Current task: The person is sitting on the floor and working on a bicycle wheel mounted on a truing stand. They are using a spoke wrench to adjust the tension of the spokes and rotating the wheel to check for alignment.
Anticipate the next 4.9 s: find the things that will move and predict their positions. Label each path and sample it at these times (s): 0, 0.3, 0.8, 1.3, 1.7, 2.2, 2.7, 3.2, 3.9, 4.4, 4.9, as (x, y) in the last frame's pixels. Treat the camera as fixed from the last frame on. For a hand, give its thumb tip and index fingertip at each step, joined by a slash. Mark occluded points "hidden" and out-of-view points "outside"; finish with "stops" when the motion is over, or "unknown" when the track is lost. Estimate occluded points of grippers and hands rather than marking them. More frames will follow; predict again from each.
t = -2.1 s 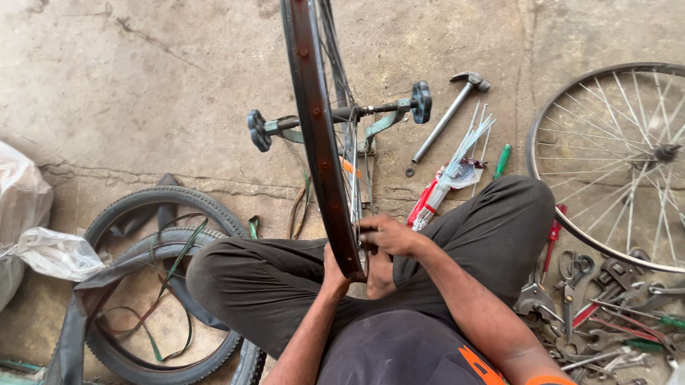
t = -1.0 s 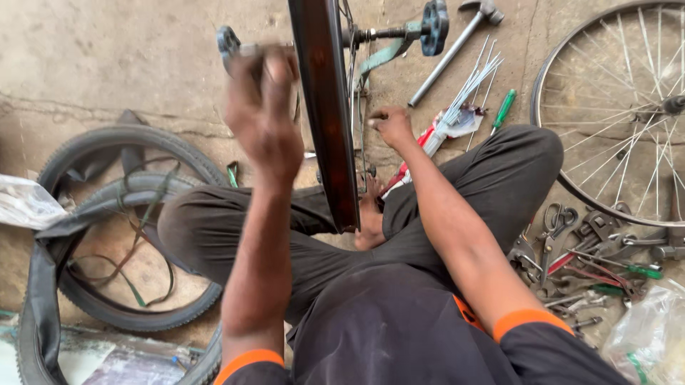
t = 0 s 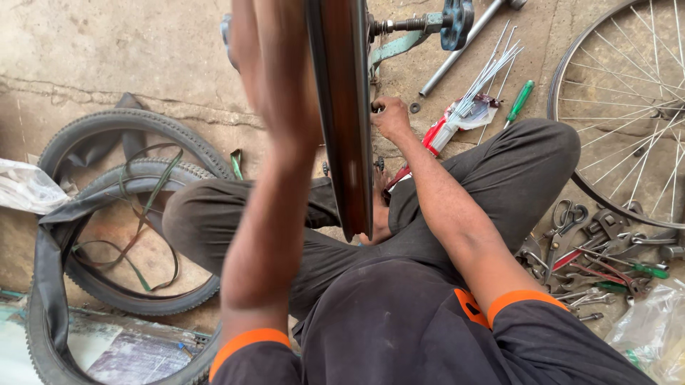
bicycle wheel with dark brown rim: (345, 103) (346, 105) (346, 105) (346, 105) (346, 105) (346, 105) (346, 105) (334, 109) (312, 112) (316, 107) (317, 108)
small round metal spoke wrench: hidden hidden (379, 109) (378, 108) (376, 108) (378, 109) (377, 109) (375, 109) (359, 114) (357, 126) (352, 132)
right hand: (366, 113)/(373, 108) (370, 108)/(372, 104) (365, 116)/(372, 108) (363, 118)/(370, 112) (362, 118)/(371, 110) (362, 118)/(371, 109) (361, 119)/(371, 109) (361, 120)/(369, 110) (362, 114)/(363, 106) (358, 127)/(355, 118) (354, 138)/(350, 131)

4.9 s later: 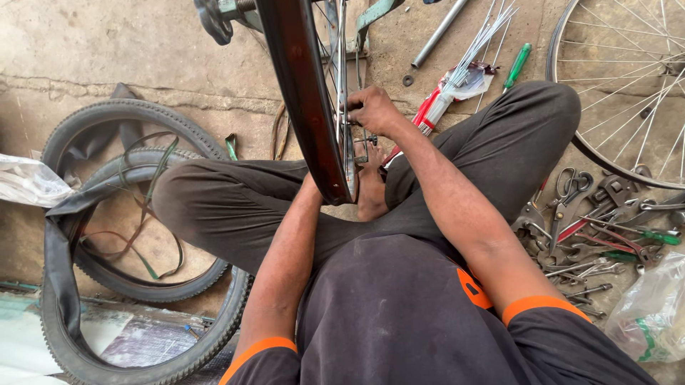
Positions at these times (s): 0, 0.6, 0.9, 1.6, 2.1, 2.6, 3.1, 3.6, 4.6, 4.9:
bicycle wheel with dark brown rim: (310, 91) (295, 96) (306, 98) outside (322, 3) (337, 14) (323, 0) (329, 8) outside outside
small round metal spoke wrench: (345, 112) (349, 156) (358, 165) hidden hidden hidden hidden hidden hidden hidden
left hand: (342, 131)/(353, 136) (350, 148)/(342, 133) (358, 169)/(342, 152) (311, 71)/(301, 92) (298, 49)/(290, 38) (248, 46)/(255, 7) (233, 38)/outside (313, 146)/(284, 102) (314, 69)/(293, 5) (312, 60)/outside
right hand: (347, 118)/(342, 112) (357, 147)/(345, 140) (366, 156)/(361, 146) (357, 82)/(283, 55) (309, 80)/(302, 28) (277, 33)/(324, 35) (344, 54)/(290, 29) (307, 65)/(310, 35) outside (356, 53)/(352, 37)

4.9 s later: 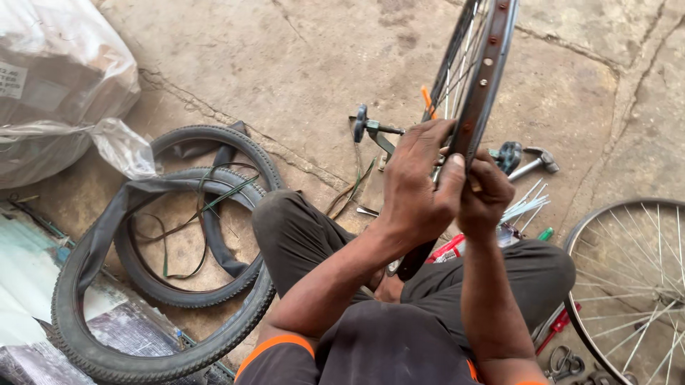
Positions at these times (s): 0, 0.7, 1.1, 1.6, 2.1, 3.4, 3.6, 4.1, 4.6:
bicycle wheel with dark brown rim: (462, 112) (457, 113) (451, 139) (467, 123) (465, 114) (460, 136) (455, 136) (454, 138) (458, 121)
left hand: (453, 158)/(451, 121) (440, 133)/(442, 113) (431, 135)/(437, 119) (459, 155)/(455, 120) (461, 150)/(461, 114) (453, 149)/(455, 115) (446, 150)/(448, 118) (446, 156)/(443, 124) (445, 156)/(445, 121)
right hand: (455, 168)/(457, 158) (456, 140)/(467, 158) (453, 178)/(449, 153) (446, 143)/(463, 156) (467, 166)/(454, 143) (464, 166)/(462, 154) (445, 166)/(446, 149) (460, 151)/(438, 132) (442, 183)/(429, 149)

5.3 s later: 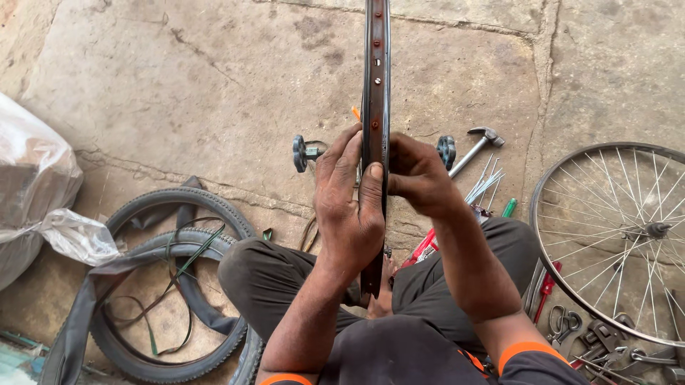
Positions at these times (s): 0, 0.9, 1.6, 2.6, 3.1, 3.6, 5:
bicycle wheel with dark brown rim: (376, 139) (366, 152) (376, 149) (376, 158) (386, 143) (380, 150) (383, 155)
small round metal spoke wrench: hidden hidden hidden hidden (402, 171) hidden (398, 188)
left hand: (374, 169)/(364, 133) (337, 166)/(332, 132) (371, 168)/(367, 142) (378, 91)/(365, 55) (384, 146)/(370, 116) (376, 173)/(370, 145) (376, 176)/(372, 148)
right hand: (382, 183)/(367, 151) (378, 179)/(360, 155) (366, 175)/(361, 155) (381, 165)/(364, 173) (377, 162)/(391, 161) (401, 186)/(389, 174) (381, 194)/(382, 176)

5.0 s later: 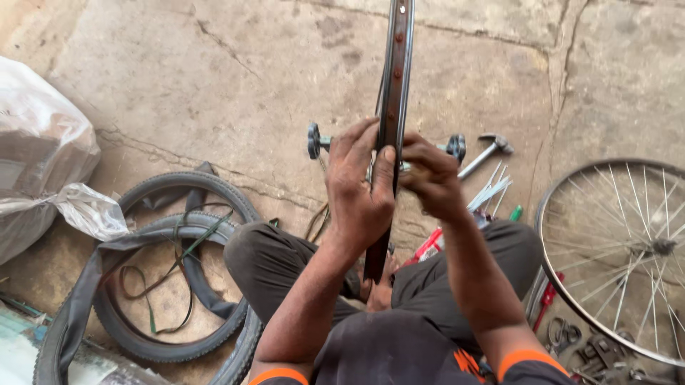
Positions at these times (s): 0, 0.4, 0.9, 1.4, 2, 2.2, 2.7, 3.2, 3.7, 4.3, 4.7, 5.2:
bicycle wheel with dark brown rim: (392, 128) (384, 127) (390, 125) (386, 126) (393, 114) (385, 145) (363, 153) (374, 160) stops
small round metal spoke wrench: (405, 166) hidden hidden hidden hidden (422, 133) (428, 169) (413, 181) (400, 187) (406, 191) (404, 218) (388, 234)
left hand: (384, 149)/(382, 121) (378, 146)/(376, 116) (381, 152)/(377, 122) (378, 154)/(374, 126) (390, 151)/(380, 115) (390, 75)/(375, 37) (350, 169)/(354, 174) (351, 188)/(347, 185) (353, 182)/(353, 188) (352, 172)/(357, 180) stops
right hand: (387, 170)/(389, 153) (388, 160)/(381, 129) (406, 169)/(376, 152) (371, 150)/(386, 147) (401, 137)/(408, 126) (431, 143)/(426, 134) (435, 171)/(431, 173) (416, 181)/(415, 181) (404, 187)/(403, 186) (411, 190)/(409, 185) (408, 217)/(405, 209) (387, 250)/(384, 240)

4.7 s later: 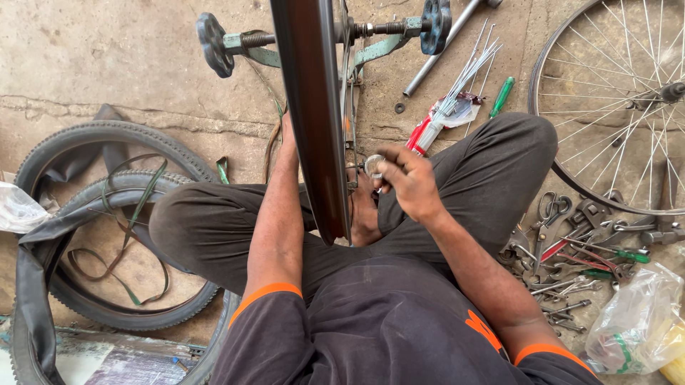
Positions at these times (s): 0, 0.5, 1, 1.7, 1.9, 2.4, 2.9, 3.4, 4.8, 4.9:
bicycle wheel with dark brown rim: (317, 112) (317, 112) (317, 112) (317, 112) (317, 112) (317, 112) (317, 112) (317, 112) (309, 140) (316, 137)
small round metal spoke wrench: (375, 166) (358, 191) (354, 203) (354, 199) (356, 205) (355, 201) (353, 197) (361, 218) (364, 166) (356, 172)
left hand: (305, 105)/(313, 110) (302, 104)/(315, 111) (307, 104)/(317, 113) (300, 104)/(313, 113) (301, 103)/(314, 111) (302, 105)/(313, 115) (305, 104)/(315, 107) (309, 108)/(314, 109) (325, 229)/(342, 221) (321, 246)/(333, 226)
right hand: (380, 165)/(374, 153) (361, 210)/(355, 199) (351, 225)/(356, 215) (351, 223)/(353, 211) (350, 224)/(355, 218) (353, 225)/(354, 214) (348, 215)/(345, 204) (343, 250)/(352, 228) (372, 177)/(375, 164) (364, 185)/(370, 171)

